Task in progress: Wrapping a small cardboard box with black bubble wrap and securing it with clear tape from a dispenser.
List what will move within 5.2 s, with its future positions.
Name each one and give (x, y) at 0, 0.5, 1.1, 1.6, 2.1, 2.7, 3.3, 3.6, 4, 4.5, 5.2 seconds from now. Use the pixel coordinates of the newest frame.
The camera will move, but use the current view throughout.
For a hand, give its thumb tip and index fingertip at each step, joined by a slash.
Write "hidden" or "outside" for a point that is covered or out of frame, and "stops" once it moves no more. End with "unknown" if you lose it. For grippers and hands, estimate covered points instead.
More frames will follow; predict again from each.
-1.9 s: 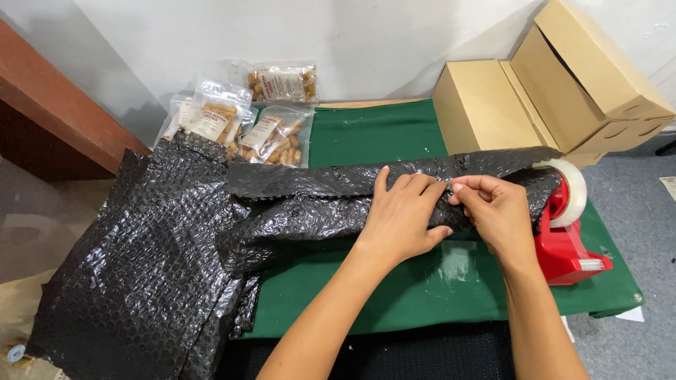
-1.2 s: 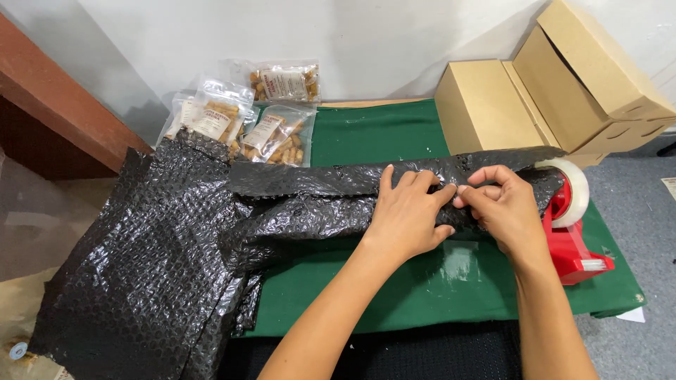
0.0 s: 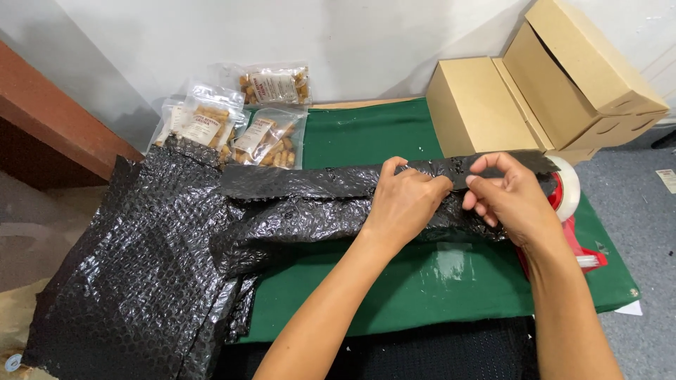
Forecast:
box wrapped in black bubble wrap: (382, 205) (382, 206) (382, 205) (384, 206) (388, 204) (393, 205) (385, 202) (379, 202) (371, 199) (361, 198) (374, 198)
piece of clear tape: (461, 180) (452, 186) (449, 189) (448, 195) (445, 191) (417, 193) (385, 198) (378, 198) (372, 194) (366, 170) (373, 161)
left hand: (433, 187)/(437, 198) (440, 186)/(441, 192) (440, 200)/(443, 189) (442, 215)/(444, 191) (405, 191)/(430, 163) (393, 254)/(389, 183) (349, 258)/(341, 181) (347, 257)/(334, 185) (361, 250)/(328, 187) (392, 237)/(343, 196) (389, 265)/(355, 215)
right hand: (468, 182)/(472, 177) (454, 198)/(455, 191) (458, 193)/(452, 187) (460, 206)/(451, 199) (471, 216)/(449, 194) (416, 249)/(420, 180) (429, 239)/(417, 205) (428, 228)/(419, 191) (413, 222)/(423, 210) (403, 178)/(410, 159) (438, 171)/(455, 155)

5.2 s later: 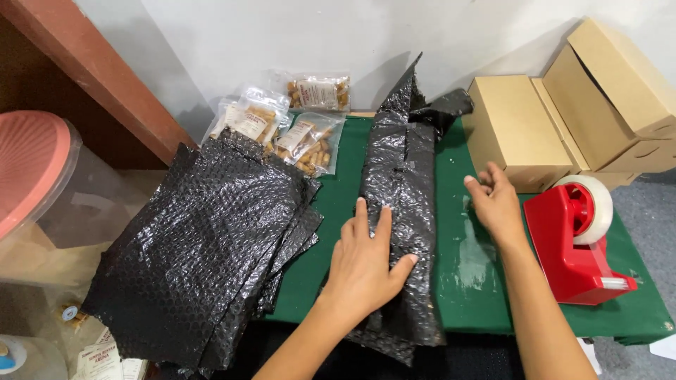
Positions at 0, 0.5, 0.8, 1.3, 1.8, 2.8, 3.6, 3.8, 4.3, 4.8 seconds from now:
piece of clear tape: hidden hidden hidden hidden (615, 298) (485, 264) (396, 218) (396, 217) (394, 218) (397, 210)
left hand: (411, 259)/(383, 211) (447, 264)/(429, 217) (575, 309)/(569, 272) (587, 298)/(576, 271) (586, 297)/(574, 272) (401, 261)/(399, 239) (387, 252)/(395, 242) (386, 252)/(395, 240) (382, 236)/(390, 225) (395, 232)/(395, 207)
right hand: (467, 181)/(486, 167) (510, 223)/(507, 213) (630, 251)/(622, 254) (614, 277)/(611, 275) (613, 306)/(613, 303) (492, 276)/(484, 276) (402, 217)/(393, 200) (399, 217)/(392, 196) (398, 220)/(396, 193) (398, 208)/(396, 195)

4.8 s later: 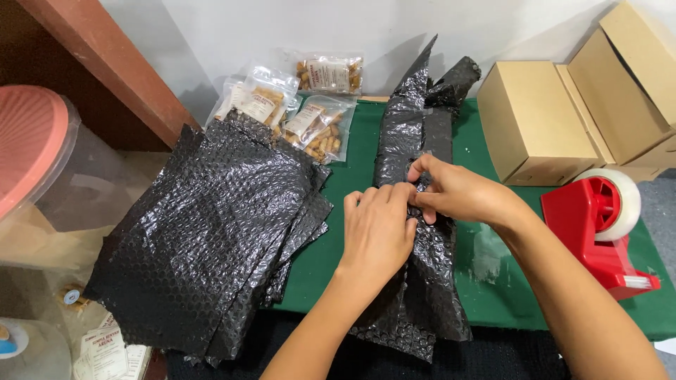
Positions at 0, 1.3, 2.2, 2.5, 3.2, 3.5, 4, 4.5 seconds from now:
box wrapped in black bubble wrap: (416, 195) (415, 192) (416, 189) (416, 190) (416, 192) (415, 193) (417, 205) (417, 181)
piece of clear tape: (423, 154) (423, 154) (423, 154) (423, 154) (423, 154) (423, 156) (417, 166) (417, 141)
piece of clear tape: (412, 201) (423, 206) (422, 205) (419, 206) (424, 212) (417, 211) (420, 224) (419, 191)
left hand: (410, 223)/(411, 197) (414, 212)/(417, 212) (416, 212)/(418, 210) (413, 220)/(413, 206) (403, 228)/(420, 220) (383, 218)/(377, 191) (397, 241)/(381, 208) (381, 232)/(369, 193)
right hand: (414, 199)/(411, 184) (427, 207)/(421, 202) (424, 205)/(418, 201) (428, 205)/(429, 209) (450, 216)/(436, 213) (452, 211)/(453, 189) (457, 216)/(453, 200) (475, 211)/(476, 188)

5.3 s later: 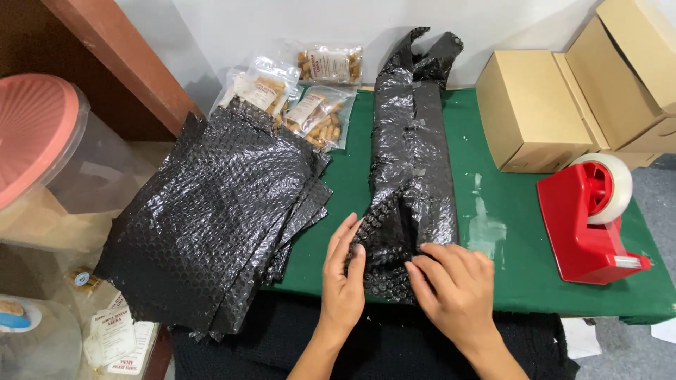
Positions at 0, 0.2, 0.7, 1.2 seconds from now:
left hand: (359, 248)/(360, 219) (351, 245)/(355, 222) (357, 261)/(357, 232) (431, 261)/(427, 227)
right hand: (409, 262)/(415, 259) (395, 269)/(391, 246) (379, 279)/(371, 259) (448, 276)/(452, 242)

